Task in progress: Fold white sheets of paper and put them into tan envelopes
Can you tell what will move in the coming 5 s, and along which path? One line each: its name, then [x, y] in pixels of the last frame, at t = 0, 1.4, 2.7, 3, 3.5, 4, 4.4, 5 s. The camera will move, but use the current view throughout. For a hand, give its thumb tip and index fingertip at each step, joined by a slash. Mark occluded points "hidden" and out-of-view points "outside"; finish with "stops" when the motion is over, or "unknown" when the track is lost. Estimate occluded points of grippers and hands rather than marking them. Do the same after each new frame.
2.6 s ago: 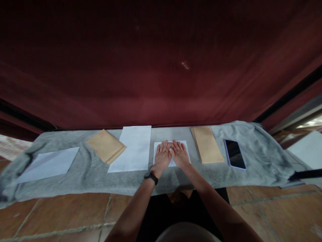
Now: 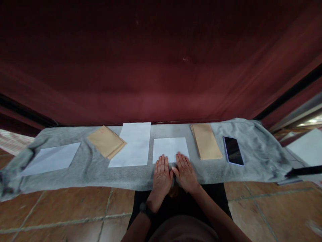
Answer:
left hand: [169, 170]/[167, 158] [168, 167]/[165, 155] [167, 152]/[163, 143] [166, 152]/[159, 145] [168, 156]/[156, 149] [171, 151]/[166, 143] [170, 150]/[170, 142] [168, 147]/[167, 139]
right hand: [174, 168]/[176, 156] [182, 167]/[186, 155] [175, 151]/[178, 143] [178, 152]/[183, 143] [180, 155]/[188, 146] [181, 156]/[189, 147] [172, 149]/[172, 143] [173, 146]/[175, 139]

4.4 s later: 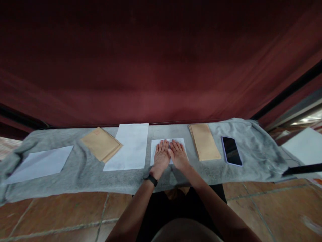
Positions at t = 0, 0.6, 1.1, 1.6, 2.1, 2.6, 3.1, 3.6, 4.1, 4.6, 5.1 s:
left hand: [168, 151]/[168, 143] [167, 148]/[165, 141] [163, 148]/[159, 141] [163, 151]/[155, 144] [163, 160]/[154, 151] [168, 172]/[170, 159] [173, 175]/[173, 162] [175, 176]/[175, 163] [174, 177]/[172, 164] [169, 169]/[168, 158] [168, 153]/[168, 145]
right hand: [170, 151]/[171, 144] [171, 147]/[174, 140] [176, 147]/[181, 139] [178, 149]/[185, 140] [180, 155]/[188, 145] [171, 171]/[170, 160] [176, 174]/[180, 160] [183, 172]/[187, 159] [172, 166]/[169, 157] [170, 158]/[169, 150] [170, 151]/[170, 144]

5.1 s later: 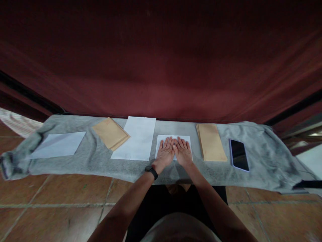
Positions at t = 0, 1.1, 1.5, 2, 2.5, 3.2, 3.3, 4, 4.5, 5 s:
left hand: [173, 149]/[174, 141] [168, 146]/[163, 138] [167, 153]/[160, 144] [165, 160]/[160, 149] [171, 167]/[172, 155] [176, 172]/[178, 161] [177, 172]/[178, 161] [177, 172]/[175, 160] stops
right hand: [175, 147]/[175, 141] [181, 145]/[188, 138] [183, 150]/[190, 142] [184, 160]/[192, 150] [177, 169]/[179, 157] [180, 171]/[184, 158] [182, 171]/[187, 158] [178, 161]/[177, 152] [188, 151]/[193, 147] [184, 149]/[184, 149]

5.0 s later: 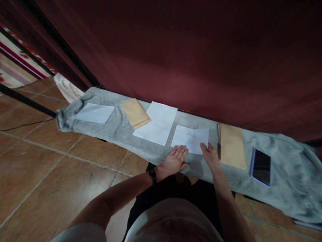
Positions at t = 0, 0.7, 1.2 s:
folded white sheet of paper: [191, 139] [181, 137] [190, 139]
left hand: [187, 165]/[187, 151] [172, 140]/[172, 136] [182, 144]/[183, 145]
right hand: [201, 143]/[200, 145] [180, 153]/[179, 144] [193, 142]/[188, 139]

